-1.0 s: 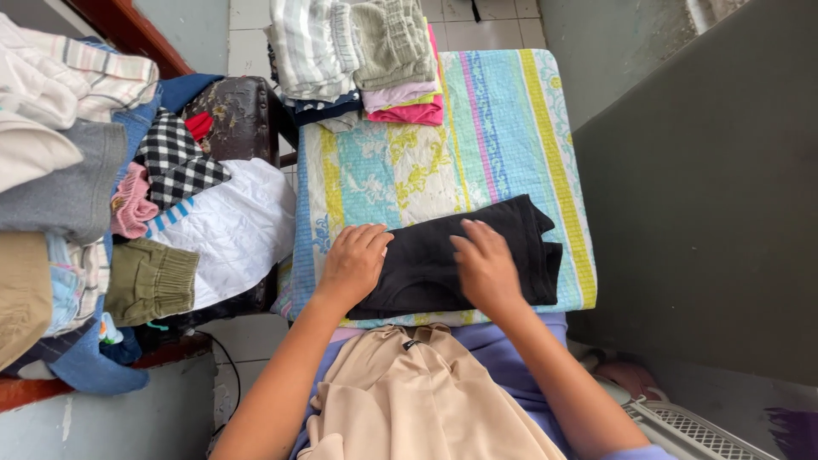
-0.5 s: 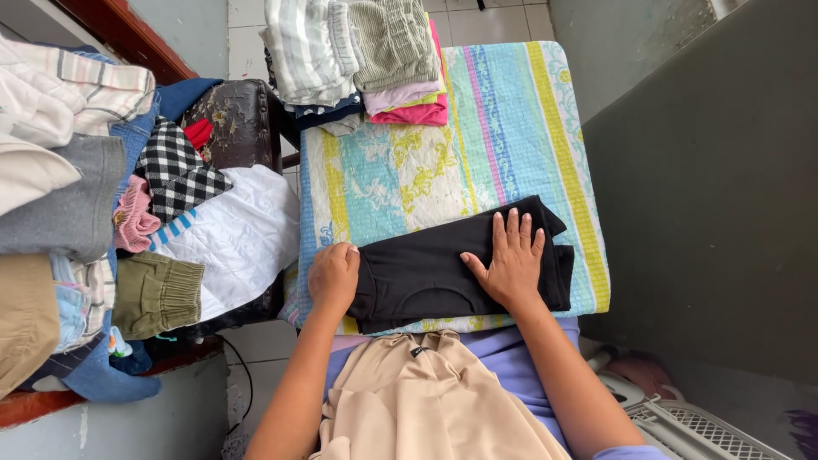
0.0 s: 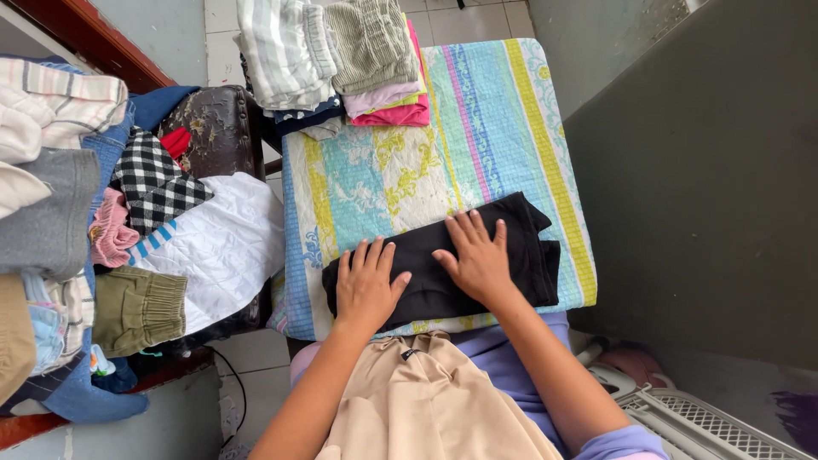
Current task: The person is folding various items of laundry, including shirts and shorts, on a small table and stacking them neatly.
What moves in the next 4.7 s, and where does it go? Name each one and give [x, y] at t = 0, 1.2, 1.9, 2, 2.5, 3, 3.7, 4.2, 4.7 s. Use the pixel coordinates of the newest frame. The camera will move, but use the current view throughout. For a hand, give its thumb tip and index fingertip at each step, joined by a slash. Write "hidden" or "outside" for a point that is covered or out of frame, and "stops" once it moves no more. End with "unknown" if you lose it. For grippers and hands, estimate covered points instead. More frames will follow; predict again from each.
black shorts: [441, 266] [428, 269] [431, 245] [434, 245] [448, 247] [451, 248] [450, 255] [449, 255] [444, 276]
left hand: [409, 271]/[390, 246] [368, 303]/[321, 285] [386, 326]/[378, 308] [386, 325]/[378, 309] [409, 335]/[377, 291] [408, 275]/[396, 284] [419, 317]/[397, 297] [402, 322]/[404, 306] [397, 267]/[402, 265]
right hand: [434, 254]/[448, 219] [491, 202]/[516, 202] [456, 273]/[421, 243] [430, 352]/[393, 313] [447, 324]/[441, 296] [453, 274]/[453, 266] [466, 299]/[478, 273] [479, 328]/[471, 313] [489, 253]/[478, 247]

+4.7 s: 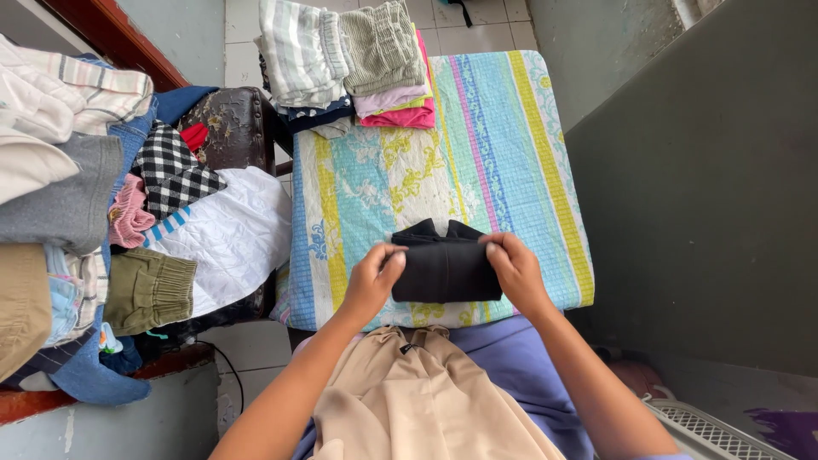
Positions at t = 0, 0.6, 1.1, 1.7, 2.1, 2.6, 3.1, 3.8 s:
black shorts: [446, 266] [443, 249] [449, 247] [447, 249] [429, 265] [438, 266] [441, 275] [505, 233]
left hand: [401, 254]/[406, 254] [402, 209]/[401, 225] [443, 237]/[434, 207] [407, 267]/[373, 241] [429, 275]/[434, 271] [435, 283]/[442, 258] [438, 277]/[422, 252] [435, 238]/[437, 223]
right hand: [491, 245]/[480, 240] [486, 211]/[486, 208] [444, 214]/[447, 206] [460, 216]/[465, 218] [458, 244]/[464, 242] [470, 245]/[441, 258] [463, 258]/[460, 239] [534, 225]/[531, 211]

